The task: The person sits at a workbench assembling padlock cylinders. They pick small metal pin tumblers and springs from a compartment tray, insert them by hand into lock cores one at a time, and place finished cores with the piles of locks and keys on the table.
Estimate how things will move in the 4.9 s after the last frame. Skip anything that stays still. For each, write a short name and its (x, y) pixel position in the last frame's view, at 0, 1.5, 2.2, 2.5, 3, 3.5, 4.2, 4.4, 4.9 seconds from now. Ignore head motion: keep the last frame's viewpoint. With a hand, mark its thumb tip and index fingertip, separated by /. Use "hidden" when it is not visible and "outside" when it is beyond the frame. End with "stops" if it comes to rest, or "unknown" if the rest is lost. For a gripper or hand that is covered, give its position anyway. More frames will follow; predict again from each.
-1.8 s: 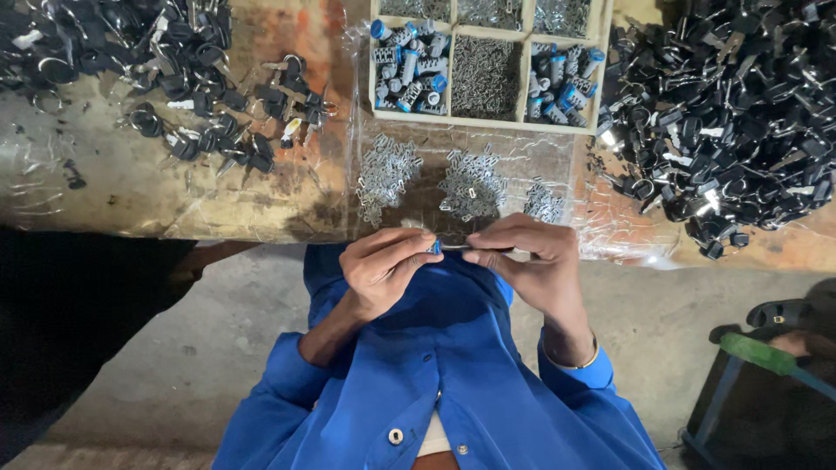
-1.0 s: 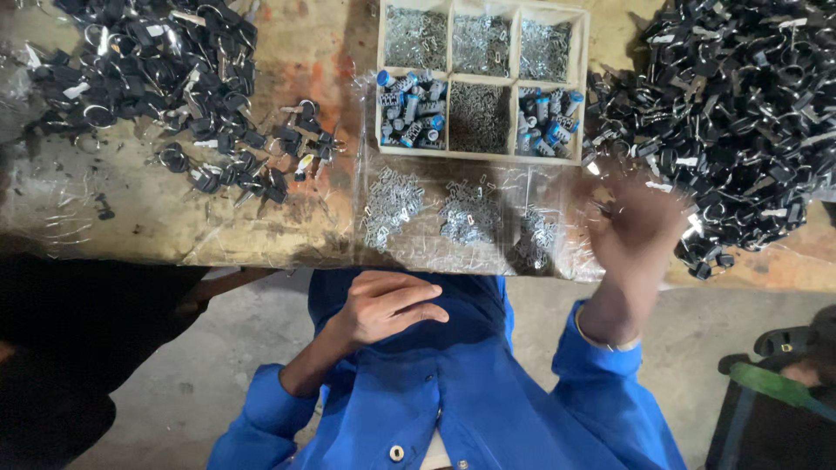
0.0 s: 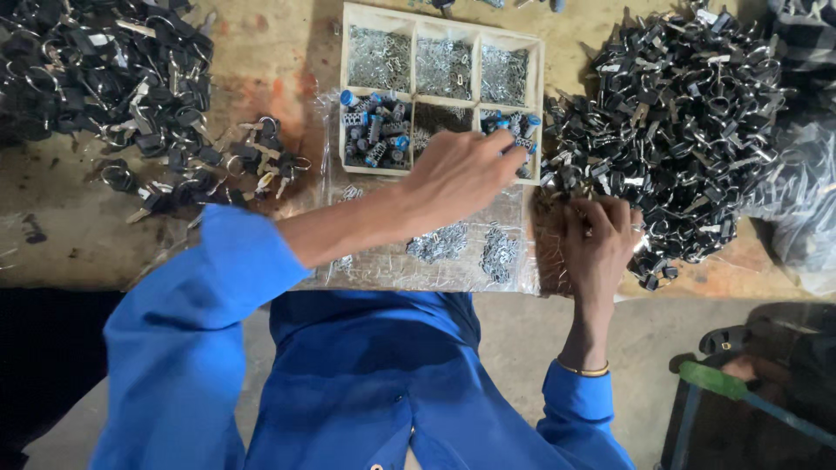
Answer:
blue-capped lock core: hidden (424, 146) (423, 143) (422, 140) (421, 142) (420, 143) (417, 138) (420, 138) (418, 123)
black-headed keys on a ring: hidden (627, 190) (563, 201) (550, 209) (514, 219) (493, 197) (492, 194) stops
left hand: (505, 172)/(505, 161) (430, 153)/(422, 136) (426, 150)/(418, 133) (426, 148)/(415, 132) (427, 151)/(416, 133) (425, 152)/(413, 134) (422, 145)/(414, 125) (421, 146)/(414, 126) (409, 136)/(413, 110)
right hand: (571, 210)/(580, 196) (610, 170)/(615, 192) (563, 198)/(574, 196) (543, 212)/(561, 205) (511, 213)/(517, 210) (491, 192)/(504, 189) (497, 197)/(502, 188) (486, 200)/(498, 195) (432, 140)/(440, 128)

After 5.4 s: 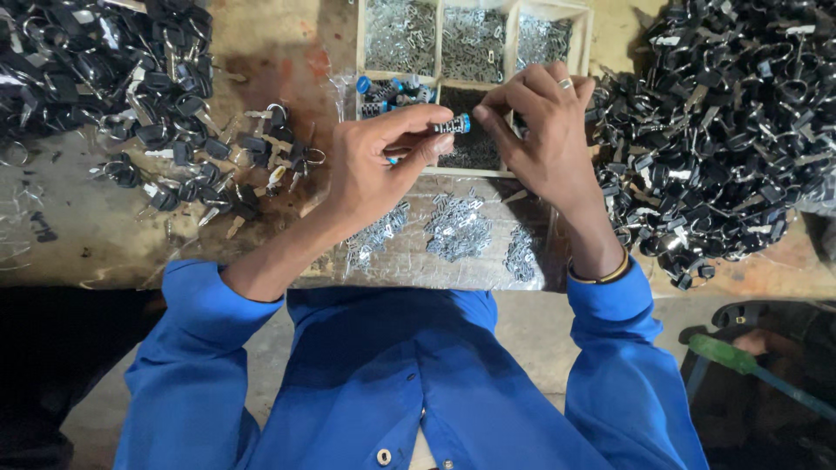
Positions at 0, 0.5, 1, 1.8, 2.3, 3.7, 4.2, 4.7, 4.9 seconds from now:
blue-capped lock core: (453, 125) (451, 127) (451, 128) (449, 138) (451, 142) (458, 140) (451, 149) (451, 151) (459, 145)
left hand: (444, 140)/(448, 112) (446, 141)/(446, 113) (450, 144)/(448, 120) (446, 154)/(445, 130) (446, 154)/(444, 135) (445, 156)/(447, 133) stops
right hand: (479, 112)/(489, 107) (474, 130)/(480, 117) (469, 133)/(473, 119) (465, 146)/(466, 135) (467, 147)/(460, 132) (482, 124)/(492, 121) (460, 146)/(454, 137) (465, 153)/(460, 134) (478, 143)/(476, 120)

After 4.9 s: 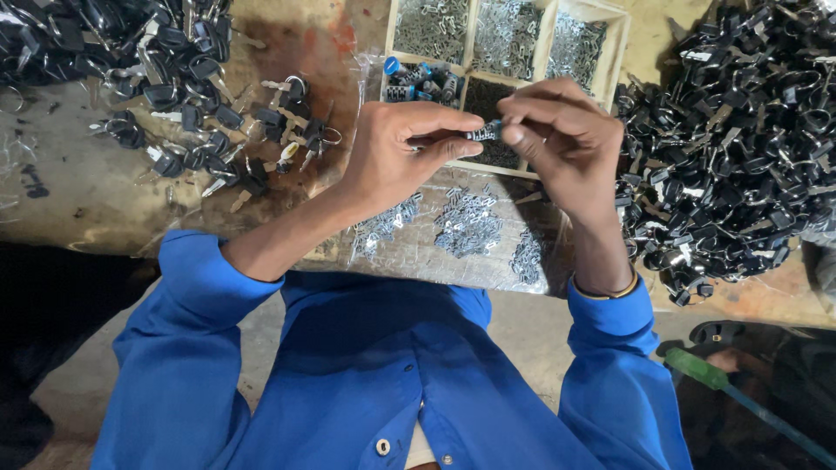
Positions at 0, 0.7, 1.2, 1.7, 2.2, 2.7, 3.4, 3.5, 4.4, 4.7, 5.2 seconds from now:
left hand: (470, 146)/(479, 121) (471, 143)/(480, 117) (472, 144)/(469, 121) (472, 144)/(472, 125) (475, 148)/(475, 131) (472, 153)/(475, 136) (474, 147)/(474, 130) (473, 146)/(474, 129) (477, 152)/(475, 133) stops
right hand: (504, 132)/(506, 106) (510, 111)/(526, 112) (492, 126)/(487, 116) (503, 138)/(502, 112) (506, 131)/(504, 120) (495, 154)/(497, 135) (517, 116)/(520, 111) (516, 114)/(521, 106) (498, 134)/(501, 121) (497, 146)/(497, 133) (495, 141)/(494, 130)

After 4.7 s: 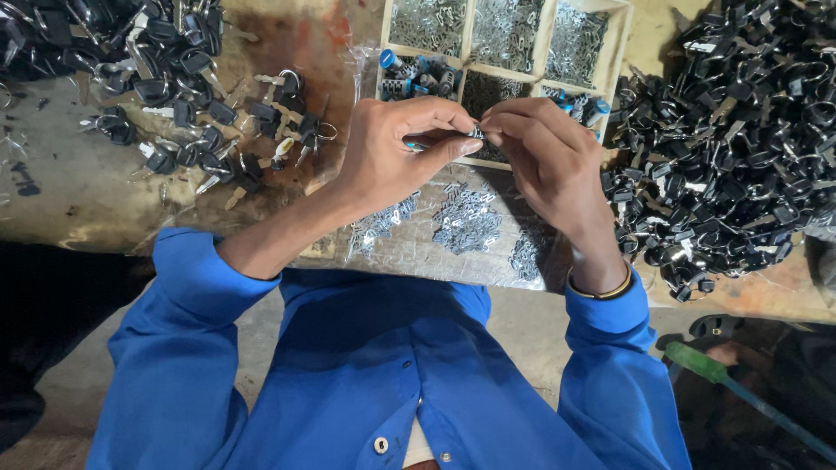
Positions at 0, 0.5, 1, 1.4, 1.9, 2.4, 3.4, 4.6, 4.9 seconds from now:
blue-capped lock core: (478, 133) (477, 133) (478, 132) (477, 131) (485, 128) (480, 129) (484, 124) (354, 245) (358, 273)
left hand: (472, 144)/(471, 127) (470, 145)/(468, 128) (467, 145)/(467, 127) (467, 142)/(468, 124) (466, 140)/(469, 121) (465, 138)/(469, 122) (464, 136)/(466, 120) (348, 260)/(331, 240) (352, 289)/(345, 266)
right hand: (494, 135)/(494, 121) (492, 131)/(490, 119) (497, 127)/(488, 118) (489, 132)/(492, 118) (503, 123)/(496, 116) (491, 130)/(484, 114) (567, 119)/(531, 102) (403, 286)/(419, 254) (394, 279)/(413, 241)

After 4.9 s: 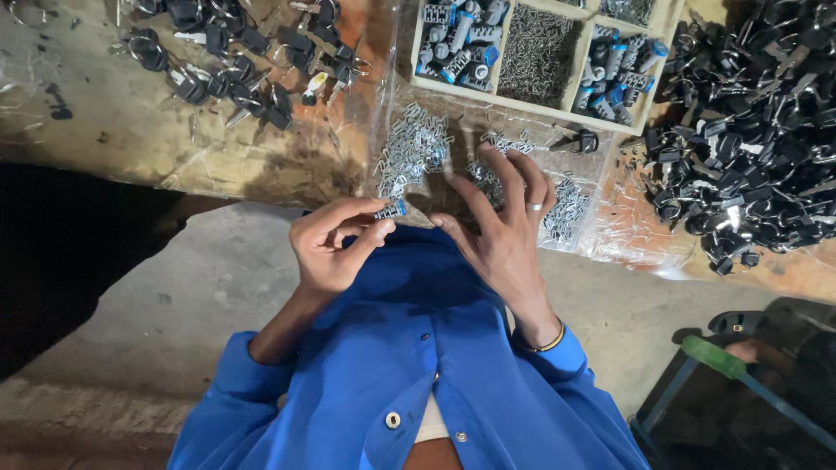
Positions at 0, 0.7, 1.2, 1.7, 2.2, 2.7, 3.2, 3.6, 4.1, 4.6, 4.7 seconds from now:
blue-capped lock core: (391, 209) (429, 219) (442, 222) (439, 222) (437, 221) (438, 223) (449, 234) stops
left hand: (384, 226)/(379, 200) (423, 232)/(417, 212) (434, 236)/(431, 218) (431, 236)/(426, 218) (431, 236)/(425, 217) (429, 236)/(426, 218) (440, 247)/(439, 229) (437, 244)/(432, 226) (442, 243)/(435, 226) stops
right hand: (428, 216)/(450, 177) (461, 238)/(466, 230) (457, 231)/(479, 208) (453, 238)/(470, 234) (463, 229)/(471, 219) (451, 244)/(447, 228) (464, 253)/(468, 231) (467, 249)/(490, 220) (480, 245)/(485, 239) (463, 237)/(472, 234) (463, 236)/(477, 232)

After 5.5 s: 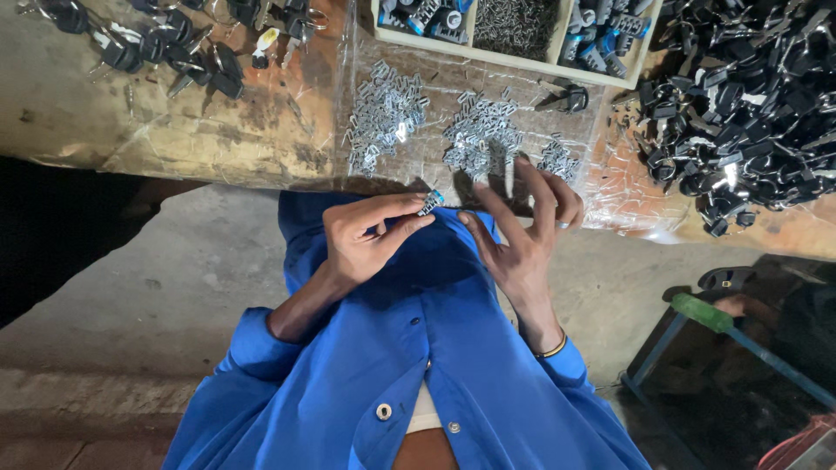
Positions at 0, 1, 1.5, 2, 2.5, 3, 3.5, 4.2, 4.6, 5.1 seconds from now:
blue-capped lock core: (430, 202) (432, 202) (442, 214) (437, 210) (438, 207) (442, 208) (440, 212) (438, 206) (444, 207) (447, 212)
left hand: (423, 219)/(416, 201) (423, 218)/(419, 199) (433, 227)/(429, 210) (430, 224)/(425, 205) (433, 222)/(423, 205) (430, 221)/(429, 204) (431, 226)/(426, 209) (431, 221)/(425, 203) (424, 221)/(428, 207) (426, 225)/(432, 215)
right hand: (461, 216)/(478, 191) (442, 213)/(461, 200) (511, 203)/(521, 190) (500, 222)/(525, 199) (505, 219)/(509, 212) (447, 223)/(464, 213) (493, 224)/(514, 207) (455, 225)/(462, 216) (444, 226)/(459, 218) (448, 238)/(457, 227)

